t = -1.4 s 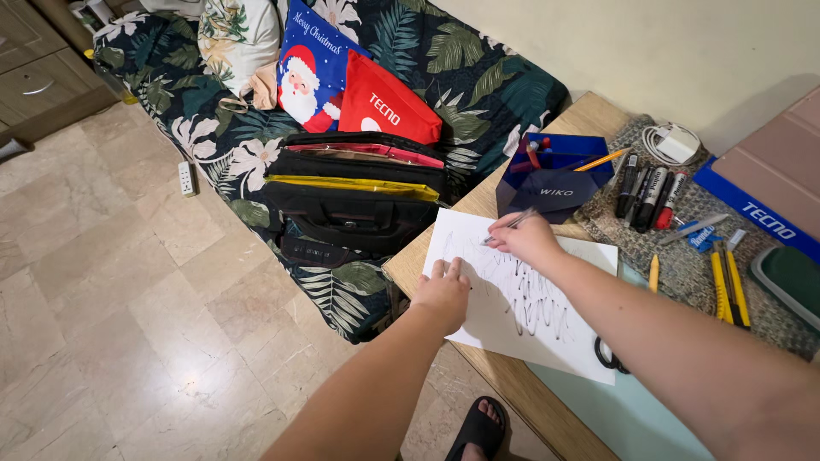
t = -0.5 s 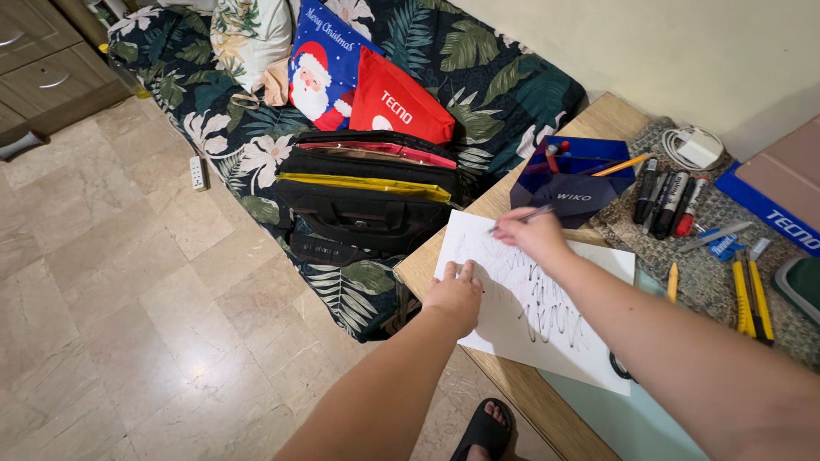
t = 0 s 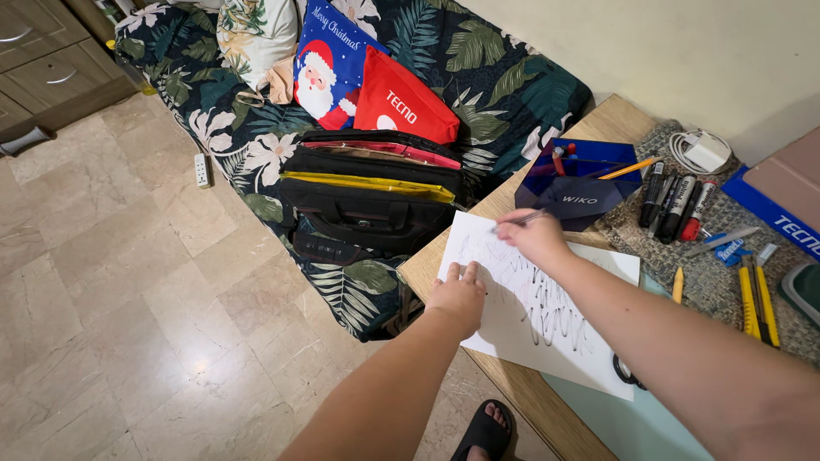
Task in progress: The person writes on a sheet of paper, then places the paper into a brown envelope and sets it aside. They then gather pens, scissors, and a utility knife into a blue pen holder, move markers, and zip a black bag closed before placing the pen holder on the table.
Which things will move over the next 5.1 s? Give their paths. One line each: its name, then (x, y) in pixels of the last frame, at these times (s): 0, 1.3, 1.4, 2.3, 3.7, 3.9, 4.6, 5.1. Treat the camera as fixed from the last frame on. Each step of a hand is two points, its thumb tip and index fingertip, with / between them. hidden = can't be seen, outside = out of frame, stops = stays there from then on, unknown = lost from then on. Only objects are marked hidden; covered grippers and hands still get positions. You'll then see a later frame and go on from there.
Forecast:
clear ballpoint pen: (523, 219) (519, 214) (515, 225) (513, 231) (539, 198) (535, 193) (539, 173) (610, 148)
left hand: (464, 313)/(478, 278) (470, 320)/(477, 281) (468, 316)/(478, 279) (472, 325)/(477, 280) (470, 242)/(468, 241) (486, 232)/(487, 235) (499, 198)/(499, 209) (527, 227)/(524, 230)
right hand: (500, 226)/(497, 221) (502, 216)/(499, 219) (495, 228)/(494, 231) (496, 239)/(494, 243) (530, 189)/(521, 205) (529, 182)/(518, 198) (522, 162)/(487, 181) (574, 182)/(556, 187)

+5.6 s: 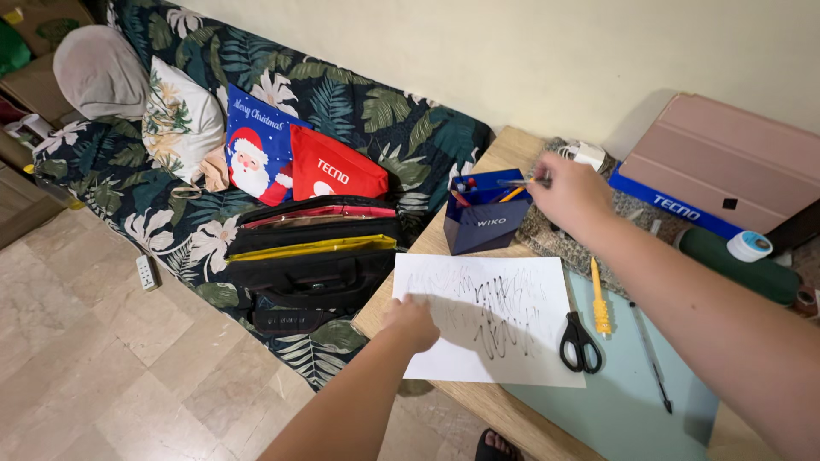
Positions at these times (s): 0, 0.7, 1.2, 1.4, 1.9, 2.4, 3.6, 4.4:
clear pen with black cap: (651, 356) (650, 365) (650, 370) (644, 362) (535, 271) (528, 279) (524, 308) (560, 304)
white scribbled sheet of paper: (484, 319) (490, 317) (505, 317) (515, 317) (513, 328) stops
left hand: (431, 325)/(425, 306) (440, 352)/(436, 317) (458, 363)/(449, 315) (464, 357)/(455, 316) (466, 329)/(455, 310) (452, 334)/(450, 323) (465, 339)/(469, 336) (478, 335)/(484, 332)
right hand: (530, 187)/(539, 177) (548, 204)/(547, 200) (630, 331)/(647, 327) (640, 318)/(648, 326) (568, 245)/(566, 245) (550, 258)/(551, 257) (492, 323)/(490, 321) (526, 306)/(524, 306)

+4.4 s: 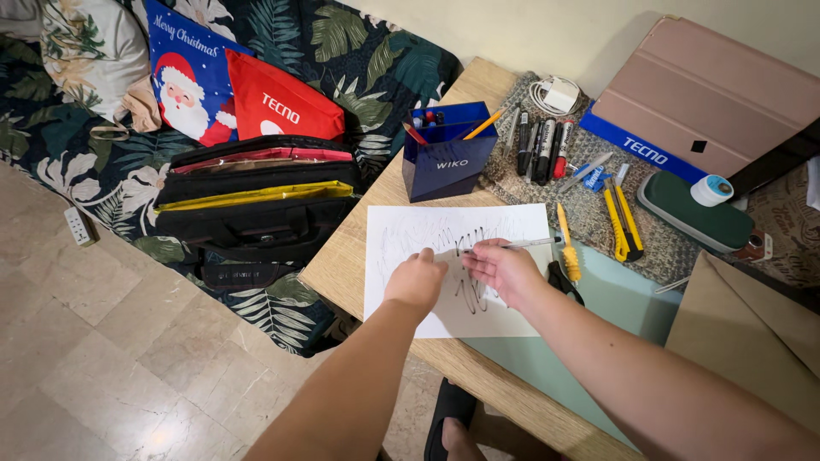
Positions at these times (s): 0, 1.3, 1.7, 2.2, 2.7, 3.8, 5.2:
clear pen with black cap: (512, 246) (509, 120) (512, 120) (506, 106) (504, 110) (498, 157) (407, 203)
left hand: (431, 280)/(438, 276) (401, 119)/(411, 120) (402, 108)/(412, 111) (408, 109)/(420, 108) (430, 116)/(437, 112) (428, 164)/(434, 184) (398, 316)/(394, 262)
right hand: (481, 247)/(479, 247) (457, 119)/(455, 120) (452, 116)/(447, 111) (474, 104)/(465, 103) (482, 99)/(473, 112) (464, 158)/(463, 159) (396, 213)/(392, 210)

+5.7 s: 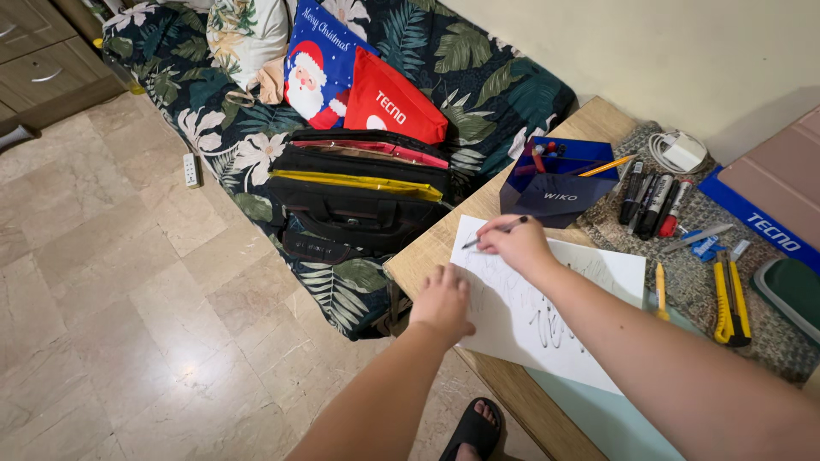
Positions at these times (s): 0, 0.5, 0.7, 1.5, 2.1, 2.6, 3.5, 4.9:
clear pen with black cap: (495, 233) (482, 248) (487, 246) (485, 237) (515, 253) (511, 254) (527, 237) (570, 172)
right hand: (487, 233)/(481, 235) (476, 247)/(472, 249) (478, 246)/(474, 247) (477, 245)/(472, 242) (501, 259)/(498, 259) (500, 260)/(495, 257) (511, 239)/(509, 234) (584, 138)/(583, 134)

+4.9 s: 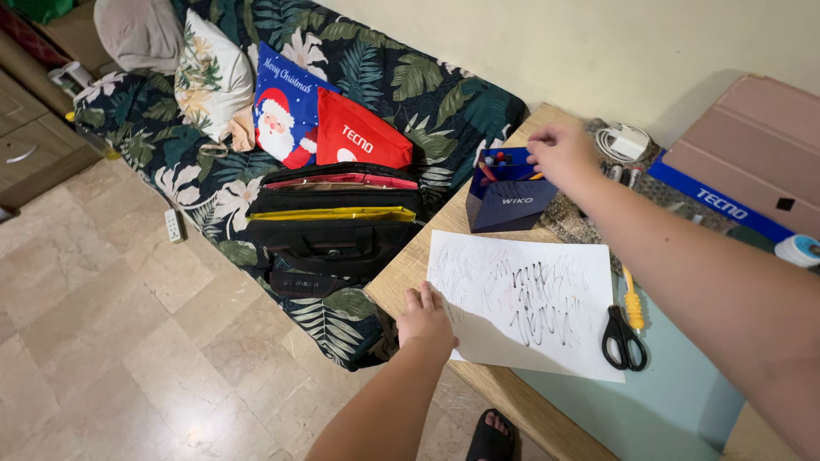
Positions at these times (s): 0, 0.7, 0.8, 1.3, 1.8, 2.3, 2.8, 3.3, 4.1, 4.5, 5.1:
yellow pen with ribbed grip: (630, 296) (630, 296) (630, 296) (640, 289) (618, 261) (587, 266) (570, 234) (560, 245) (590, 242) (581, 205) (590, 140)
left hand: (455, 344)/(432, 290) (451, 341)/(433, 287) (450, 340)/(433, 286) (449, 340)/(433, 289) (449, 339)/(433, 287) (453, 338)/(438, 286) (453, 337)/(439, 287) (452, 336)/(438, 287) (449, 336)/(438, 288) (448, 334)/(439, 287) (438, 331)/(438, 287)
right hand: (531, 144)/(530, 140) (652, 287)/(649, 285) (646, 309)/(654, 304) (637, 291)/(646, 289) (669, 209)/(635, 221) (611, 214)/(592, 232) (562, 228)/(565, 225) (557, 240)/(556, 238) (613, 186)/(594, 219) (608, 164)/(594, 176) (608, 107)/(616, 110)

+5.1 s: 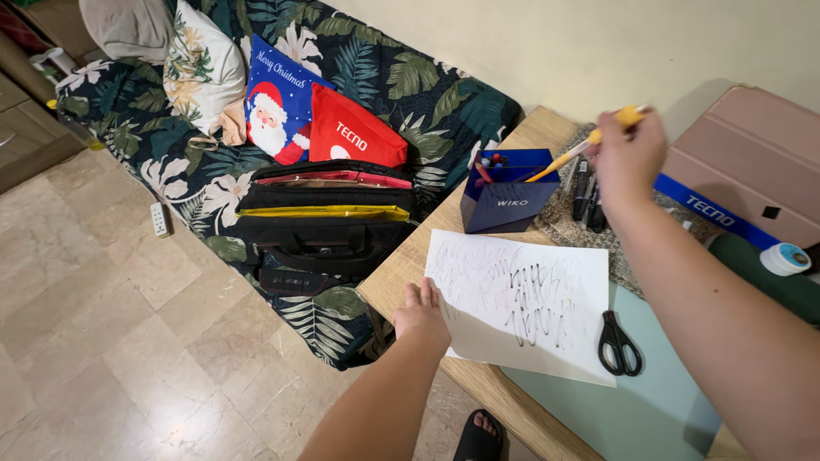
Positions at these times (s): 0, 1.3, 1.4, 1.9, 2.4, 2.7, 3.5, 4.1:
yellow pen with ribbed grip: (587, 143) (575, 125) (565, 131) (554, 147) (546, 151) (549, 154) (521, 151) (526, 157)
left hand: (432, 329)/(433, 286) (433, 330)/(433, 287) (434, 330)/(433, 287) (432, 331)/(433, 287) (431, 329)/(432, 286) (441, 333)/(431, 286) (485, 225)/(466, 182) (488, 221)/(470, 185)
right hand: (603, 113)/(611, 117) (581, 104)/(590, 98) (562, 120)/(571, 111) (562, 137)/(568, 129) (544, 147)/(546, 141) (562, 145)/(565, 140) (531, 135)/(534, 132) (529, 144)/(533, 136)

